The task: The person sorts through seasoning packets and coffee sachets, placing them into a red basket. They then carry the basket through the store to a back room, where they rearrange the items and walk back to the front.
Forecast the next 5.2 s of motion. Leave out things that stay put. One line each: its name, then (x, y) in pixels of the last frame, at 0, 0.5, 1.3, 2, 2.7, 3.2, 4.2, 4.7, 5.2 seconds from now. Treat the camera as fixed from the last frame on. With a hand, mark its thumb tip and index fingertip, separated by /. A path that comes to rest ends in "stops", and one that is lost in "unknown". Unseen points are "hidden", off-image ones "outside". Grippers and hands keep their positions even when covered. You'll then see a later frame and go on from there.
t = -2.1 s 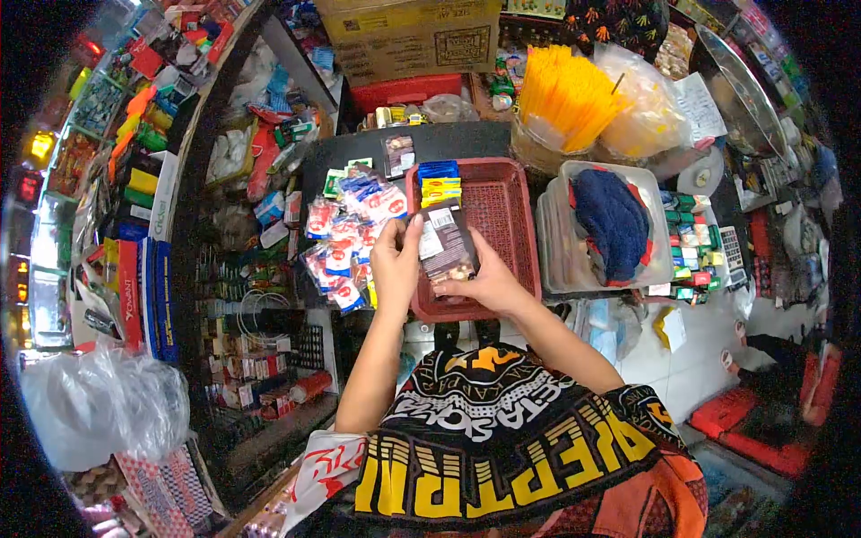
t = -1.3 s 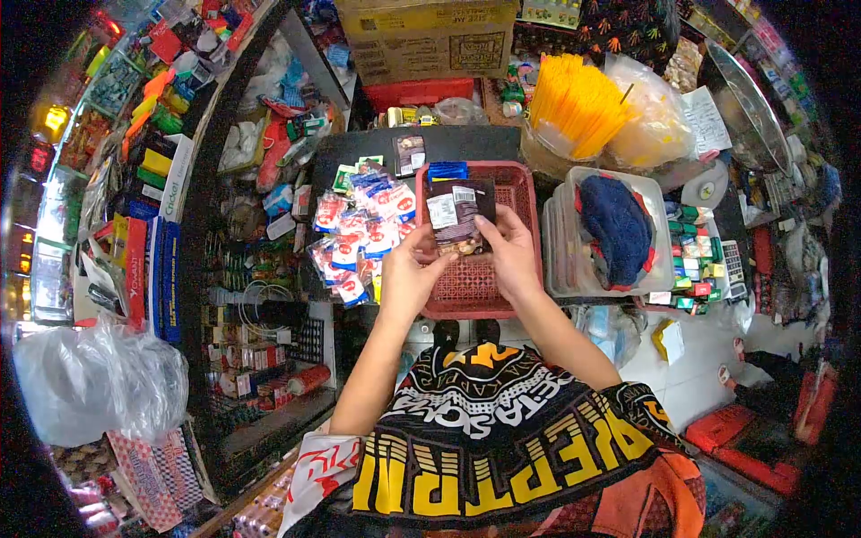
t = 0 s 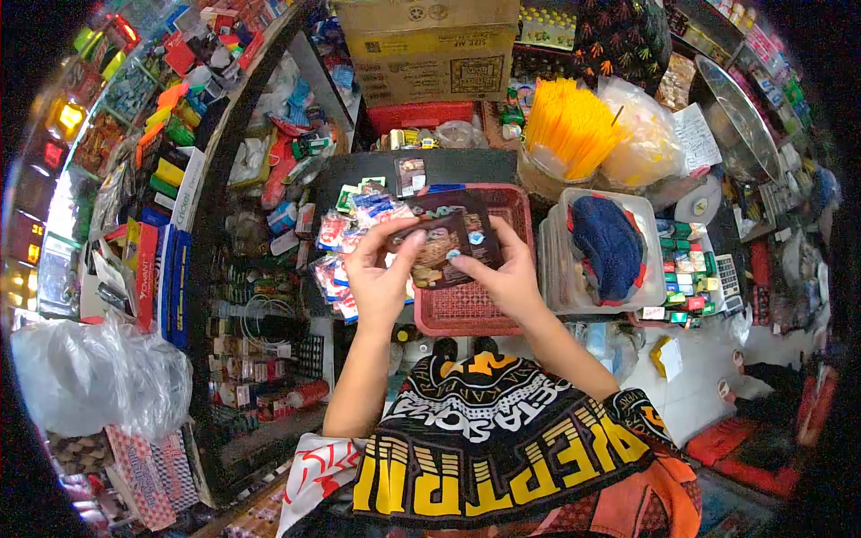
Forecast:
dark brown coffee sachet: (455, 218) (457, 224) (460, 229) (469, 248) (479, 197) (478, 195) (488, 190) stops
dark brown coffee sachet: (437, 252) (405, 218) (454, 246) (458, 251) hidden hidden hidden hidden hidden
dark brown coffee sachet: (412, 175) (412, 175) (412, 175) (412, 175) (412, 175) (412, 175) (408, 177) (495, 205) (496, 204)
left hand: (421, 240)/(405, 211) (392, 239)/(405, 228) (462, 255)/(441, 209) (465, 276)/(450, 246) (463, 266)/(459, 257) (435, 242)/(431, 228) (408, 164)/(401, 156) (487, 196)/(491, 188) (487, 194)/(496, 177)
right hand: (456, 260)/(468, 222) (474, 260)/(460, 246) (455, 264)/(473, 214) (483, 237)/(481, 210) (483, 189)/(483, 181) (483, 187)/(486, 175) (487, 249)/(493, 242) (500, 231)/(499, 223) (497, 215)/(488, 214)

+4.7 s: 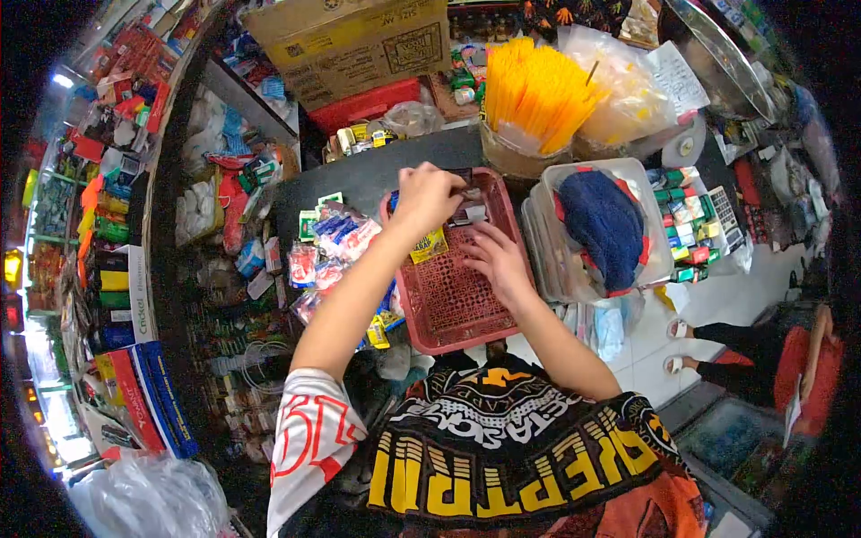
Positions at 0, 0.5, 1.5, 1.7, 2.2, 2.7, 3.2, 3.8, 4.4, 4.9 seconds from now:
dark brown coffee sachet: (468, 204) (469, 198) (450, 206) (450, 206) (450, 206) (450, 206) (450, 206) hidden hidden hidden
dark brown coffee sachet: hidden hidden hidden hidden hidden (323, 199) (434, 254) (452, 201) (445, 207) (449, 217)
left hand: (457, 198)/(459, 186) (456, 191)/(461, 170) (309, 261)/(296, 253) (304, 241)/(295, 233) (321, 235)/(319, 228) (304, 235)/(296, 219) (395, 280)/(393, 258) (315, 302)/(307, 285) (327, 305)/(319, 287) (349, 303)/(342, 284)
right hand: (481, 234)/(478, 223) (473, 210)/(462, 209) (454, 261)/(446, 268) (456, 264)/(449, 265) (498, 255)/(486, 251) (462, 243)/(464, 223) (446, 255)/(444, 234) (458, 210)/(457, 199) (446, 218)/(443, 194) (450, 325)/(441, 318)

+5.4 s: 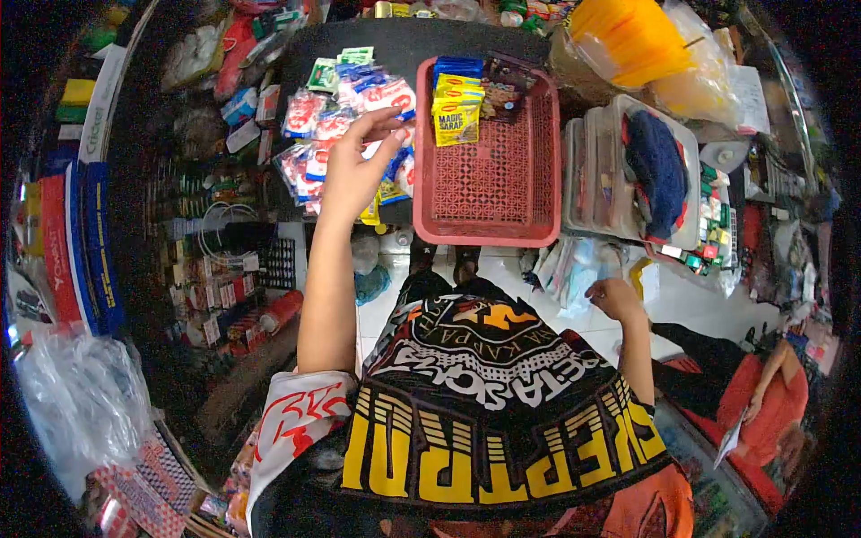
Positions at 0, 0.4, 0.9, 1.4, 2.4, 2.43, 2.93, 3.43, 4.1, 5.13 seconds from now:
red plastic basket: (487, 152) (487, 152) (487, 152) (487, 152) (487, 152) (487, 152) (489, 154) (498, 150) (777, 391) (654, 352)
dark brown coffee sachet: (502, 101) (502, 101) (501, 97) (529, 79) (416, 51) (414, 51) (411, 50) (411, 50) (411, 50) hidden
bunch of yellow and blue seasoning packets: (457, 102) (457, 102) (470, 114) (472, 124) (363, 123) (365, 122) (368, 126) (379, 134) stops
left hand: (401, 135)/(398, 113) (450, 138)/(426, 74) (459, 103)/(469, 71) (462, 99)/(471, 82) (321, 114)/(282, 88) (320, 115)/(280, 90) (388, 126)/(378, 94) (411, 129)/(413, 102) (484, 154)/(495, 119) (463, 307)/(457, 307)
right hand: (592, 304)/(593, 294) (535, 239)/(535, 189) (501, 103)/(517, 61) (540, 86)/(561, 74) (418, 53)/(446, 25) (417, 50)/(448, 22) (485, 262)/(478, 213) (517, 257)/(508, 233) (733, 486)/(756, 464) (671, 361)/(667, 358)

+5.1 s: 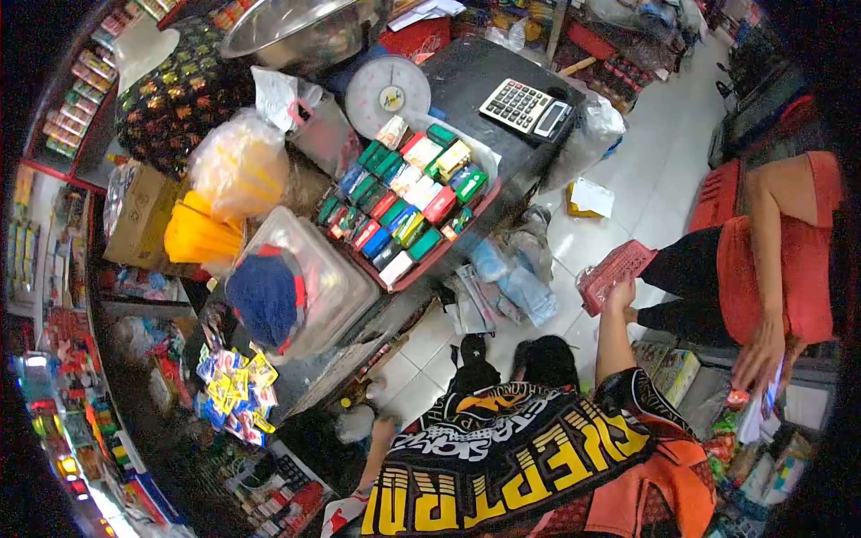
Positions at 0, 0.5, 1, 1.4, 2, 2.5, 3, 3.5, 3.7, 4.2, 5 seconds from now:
red plastic basket: (615, 276) (640, 224) (668, 215) (696, 187) (710, 128) (730, 106) (718, 70) (735, 66) (735, 66) (719, 43) (710, 23)
left hand: (397, 423)/(398, 424) (273, 356)/(268, 339) (545, 182)/(533, 189) (664, 87)/(660, 84) (715, 111)/(703, 117) (725, 86)/(722, 87) (723, 49)/(715, 48) (731, 44)/(729, 46) (734, 45)/(731, 48) (723, 31)/(722, 35) (716, 16)/(714, 18)
right hand: (628, 270)/(624, 269) (657, 216)/(653, 214) (682, 201)/(678, 203) (712, 180)/(716, 183) (719, 129)/(717, 121) (758, 126)/(759, 127) (746, 83)/(745, 87) (751, 76)/(753, 80) (751, 75)/(750, 77) (742, 46)/(741, 47) (738, 41)/(738, 42)

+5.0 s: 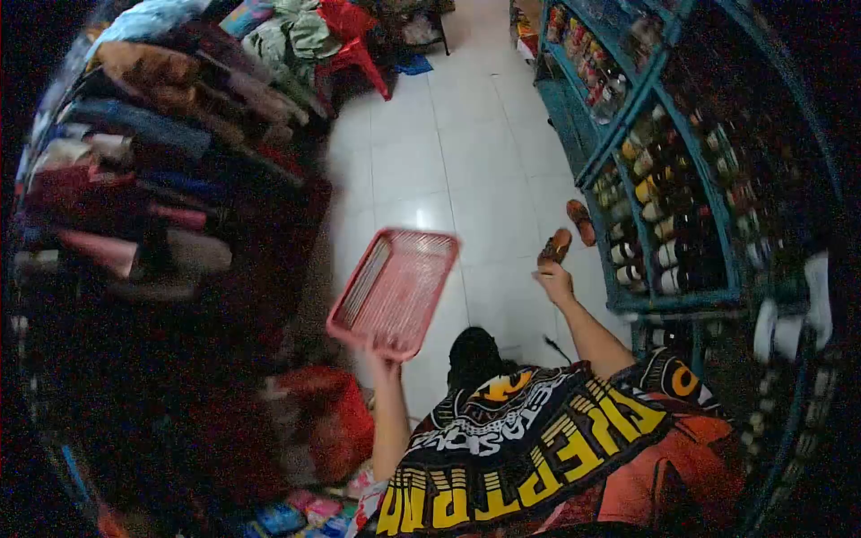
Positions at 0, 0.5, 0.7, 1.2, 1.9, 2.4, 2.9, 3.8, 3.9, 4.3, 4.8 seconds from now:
red plastic basket: (396, 292) (380, 338) (474, 272) (513, 100) outside outside outside outside outside outside outside
left hand: (371, 335)/(376, 328) (372, 363)/(358, 363) (438, 305)/(409, 291) (469, 134)/(435, 83) outside outside outside outside outside outside outside
right hand: (534, 276)/(538, 273) (602, 390)/(599, 384) (649, 469)/(650, 461) (582, 172)/(586, 162) (573, 86)/(575, 94) (570, 27)/(571, 32) (563, 16)/(564, 19) outside outside outside outside

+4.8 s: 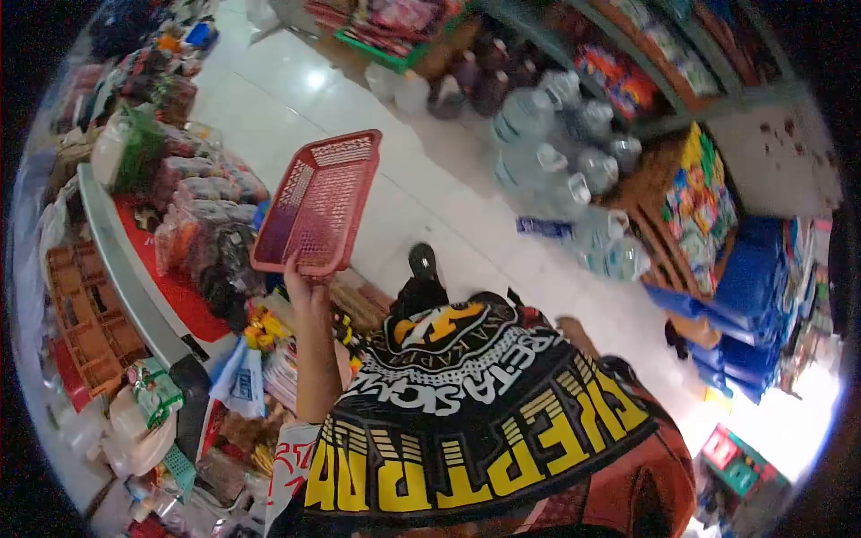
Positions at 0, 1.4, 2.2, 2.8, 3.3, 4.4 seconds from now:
red plastic basket: (319, 203) (155, 83) (143, 41) (134, 26) (146, 5) outside
left hand: (295, 249)/(305, 238) (145, 106)/(156, 103) (134, 54)/(140, 54) (125, 38)/(131, 38) (137, 16)/(142, 16) outside
right hand: (555, 318)/(554, 319) (283, 52)/(291, 52) (242, 2)/(248, 3) outside outside outside

